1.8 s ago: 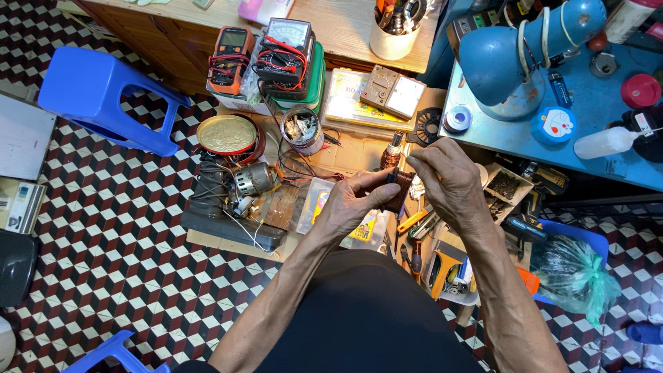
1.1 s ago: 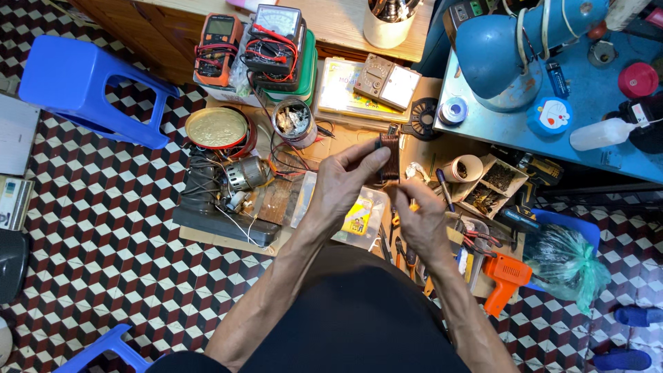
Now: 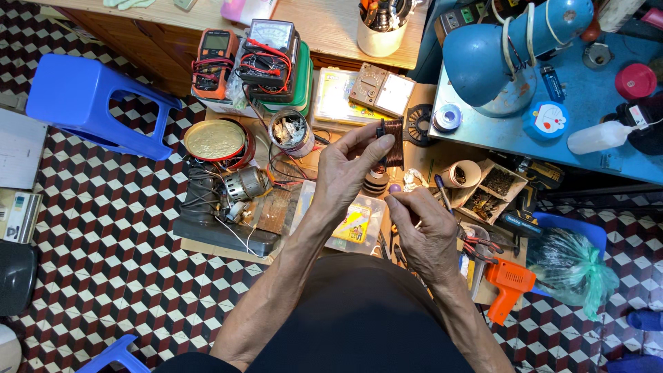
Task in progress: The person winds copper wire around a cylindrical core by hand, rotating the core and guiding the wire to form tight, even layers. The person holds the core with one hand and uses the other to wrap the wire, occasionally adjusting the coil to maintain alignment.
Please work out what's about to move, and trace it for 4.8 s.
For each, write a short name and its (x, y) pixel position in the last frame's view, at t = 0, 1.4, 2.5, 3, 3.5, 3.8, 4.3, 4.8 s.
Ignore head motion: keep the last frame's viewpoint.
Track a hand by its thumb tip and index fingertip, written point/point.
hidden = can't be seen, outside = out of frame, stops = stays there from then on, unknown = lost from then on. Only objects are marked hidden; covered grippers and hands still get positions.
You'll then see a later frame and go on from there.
black bobbin wound with copper wire: (392, 143) (395, 184) (393, 160) (389, 160) (389, 161) (391, 160) (382, 173) (387, 182)
left hand: (387, 144)/(382, 126) (386, 186)/(389, 165) (382, 160)/(384, 148) (378, 158)/(381, 147) (380, 158)/(383, 147) (382, 159)/(384, 147) (376, 176)/(376, 157) (380, 185)/(382, 165)
right hand: (390, 201)/(390, 198) (406, 143)/(403, 142) (391, 196)/(389, 191) (388, 195)/(387, 192) (388, 196)/(386, 193) (390, 196)/(387, 193) (405, 178)/(404, 179) (395, 154)/(398, 146)

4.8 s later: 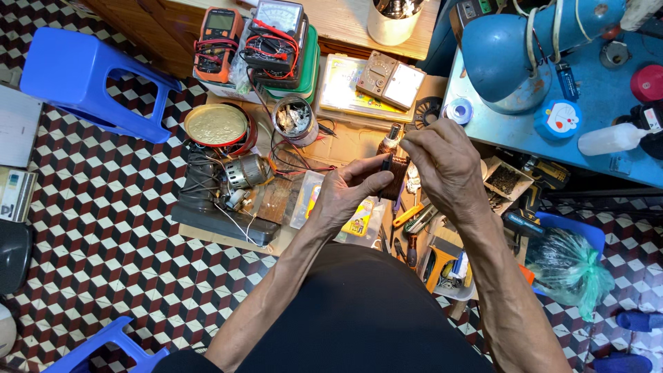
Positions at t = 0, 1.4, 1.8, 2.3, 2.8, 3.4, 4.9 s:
black bobbin wound with copper wire: (393, 176) (390, 147) (392, 152) (389, 178) (391, 177) (389, 159) (389, 155)
left hand: (386, 179)/(389, 158) (381, 147)/(383, 130) (387, 155)/(385, 134) (382, 181)/(382, 161) (385, 182)/(386, 160) (380, 161)/(382, 141) (387, 157)/(385, 138)
right hand: (403, 148)/(407, 140) (389, 191)/(389, 187) (391, 190)/(392, 188) (407, 142)/(408, 138) (403, 140)/(406, 137) (398, 172)/(392, 176) (391, 193)/(390, 193)

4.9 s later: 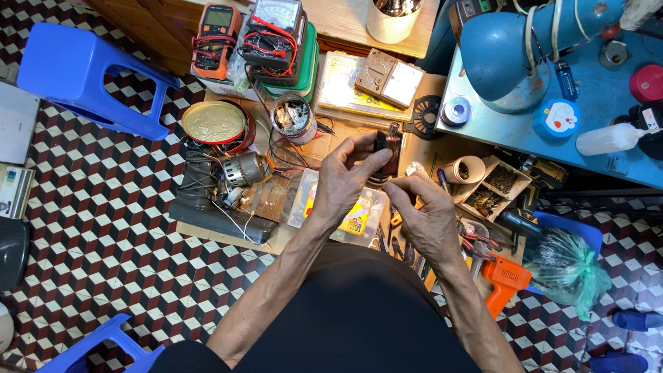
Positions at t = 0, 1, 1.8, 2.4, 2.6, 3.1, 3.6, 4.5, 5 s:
black bobbin wound with copper wire: (387, 153) (387, 184) (399, 170) (408, 170) (408, 171) (385, 165) (386, 163) (388, 170) (391, 170)
left hand: (385, 156)/(383, 136) (378, 189)/(388, 162) (401, 191)/(367, 134) (405, 189)/(380, 126) (404, 186)/(406, 153) (395, 183)/(385, 146) (389, 184)/(388, 153) (391, 190)/(396, 162) (392, 186)/(399, 165)
right hand: (388, 192)/(388, 191) (403, 168)/(400, 167) (434, 162)/(426, 162) (438, 167)/(431, 163) (441, 164)/(435, 161) (418, 161)/(410, 162) (409, 159)/(402, 161) (403, 178)/(397, 182) (417, 163)/(413, 167)

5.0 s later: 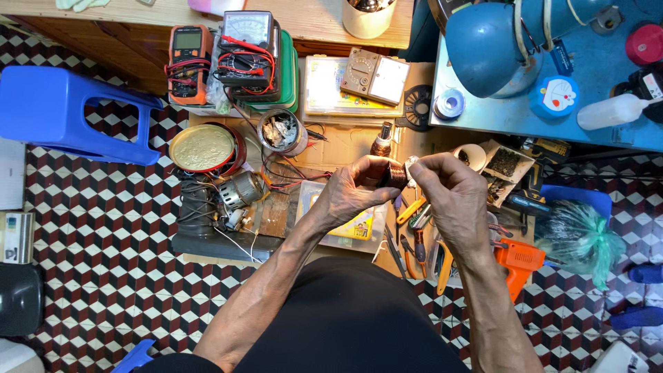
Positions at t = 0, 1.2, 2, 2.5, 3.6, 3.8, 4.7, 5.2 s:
black bobbin wound with copper wire: (391, 175) (386, 161) (379, 155) (388, 146) (383, 136) (384, 135) (389, 120) (390, 119)
left hand: (394, 193)/(398, 168) (388, 169)/(390, 151) (385, 171)/(376, 147) (385, 150)/(383, 135) (377, 128)/(379, 124) (377, 129)/(379, 127) (383, 116)/(384, 106) (384, 116)/(386, 100)
right hand: (417, 167)/(413, 170) (400, 175)/(400, 177) (396, 182)/(392, 179) (397, 182)/(392, 181) (397, 182)/(394, 177) (402, 180)/(396, 182) (402, 174)/(398, 176) (402, 175)/(397, 176)

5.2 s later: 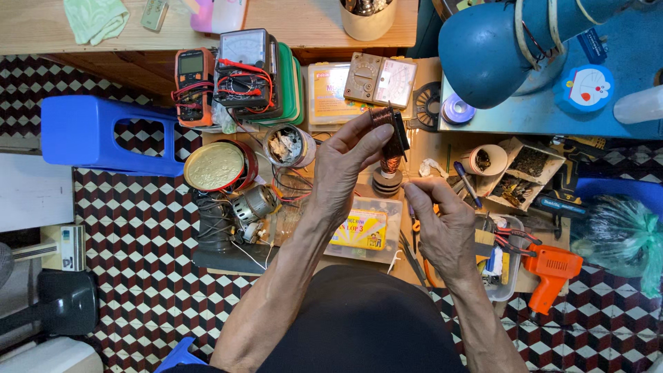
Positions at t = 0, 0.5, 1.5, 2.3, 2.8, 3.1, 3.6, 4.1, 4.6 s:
black bobbin wound with copper wire: (391, 134) (394, 136) (380, 203) (378, 198) (379, 175) (393, 161) (388, 156) (390, 163) (381, 205)
left hand: (382, 132)/(387, 112) (386, 136)/(387, 116) (376, 208)/(382, 185) (378, 203)/(383, 178) (379, 177)/(376, 156) (388, 162)/(386, 140) (379, 159)/(382, 139) (379, 161)/(387, 146) (376, 207)/(386, 183)
right hand: (408, 190)/(404, 190) (408, 191)/(403, 191) (400, 167)/(399, 164) (396, 173)/(398, 172) (395, 188)/(400, 188) (402, 202)/(401, 195) (398, 207)/(395, 201) (404, 197)/(400, 190) (397, 153)/(399, 150)

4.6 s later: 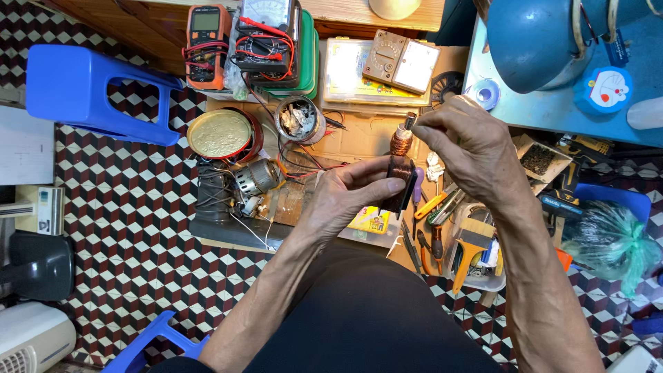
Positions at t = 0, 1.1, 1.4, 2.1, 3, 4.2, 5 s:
black bobbin wound with copper wire: (399, 183) (394, 165) (402, 151) (403, 143) (398, 178) (385, 176) (393, 152)
left hand: (396, 184)/(405, 163) (393, 166)/(394, 146) (399, 149)/(397, 131) (393, 141)/(397, 122) (392, 180)/(401, 159) (382, 175)/(382, 156) (385, 148)/(387, 132)
right hand: (419, 133)/(421, 131) (410, 175)/(416, 174) (414, 190)/(418, 185) (407, 198)/(408, 195) (408, 165)/(403, 163) (405, 185)/(407, 184) (407, 207)/(403, 201)

